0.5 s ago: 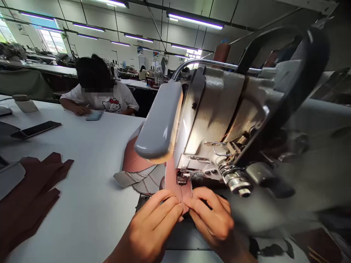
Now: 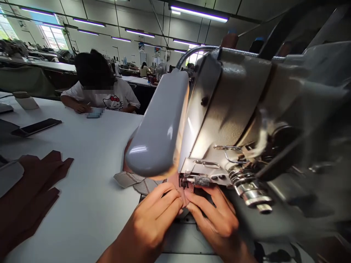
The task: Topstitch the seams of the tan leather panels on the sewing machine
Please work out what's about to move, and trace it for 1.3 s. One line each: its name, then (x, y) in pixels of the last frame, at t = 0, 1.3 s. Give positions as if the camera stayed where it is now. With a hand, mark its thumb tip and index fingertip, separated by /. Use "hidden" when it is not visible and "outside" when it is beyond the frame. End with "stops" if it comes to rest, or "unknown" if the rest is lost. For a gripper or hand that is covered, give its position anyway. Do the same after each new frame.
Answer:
narrow tan leather panel: (175, 180) (176, 190)
left hand: (178, 209)/(190, 206) (173, 189)/(188, 178)
right hand: (194, 198)/(188, 195) (186, 199)/(192, 183)

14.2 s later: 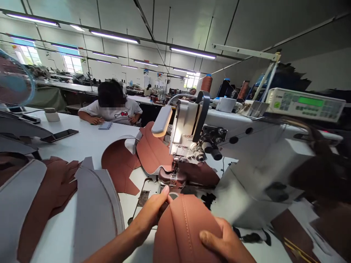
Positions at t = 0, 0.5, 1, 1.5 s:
wide stitched tan leather panel: (186, 232) (186, 210) (184, 202) (184, 199)
left hand: (176, 197)/(172, 213) (178, 183)/(169, 189) (174, 174)/(168, 172) (173, 171)/(169, 172)
right hand: (205, 230)/(200, 217) (193, 188)/(192, 188) (189, 175)/(185, 169) (190, 174)/(188, 170)

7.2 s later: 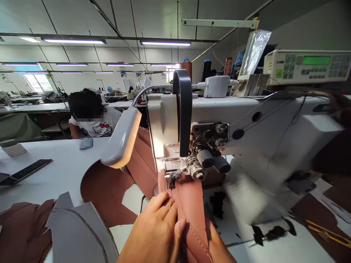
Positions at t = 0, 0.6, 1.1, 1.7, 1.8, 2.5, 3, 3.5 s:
wide stitched tan leather panel: (185, 199) (176, 189) (164, 182) (148, 165) (147, 164) (146, 162) (145, 160) (147, 159)
left hand: (181, 217)/(185, 221) (178, 218)/(182, 228) (178, 219)/(183, 226) (172, 214)/(183, 202) (167, 209)/(178, 202) (164, 198)/(173, 199) (162, 191)/(170, 191) (162, 190)/(171, 192)
right hand: (185, 223)/(178, 210) (179, 234)/(175, 220) (177, 225)/(167, 212) (180, 216)/(173, 202) (187, 207)/(181, 196) (178, 196)/(175, 194) (175, 196)/(176, 185) (175, 196)/(176, 187)

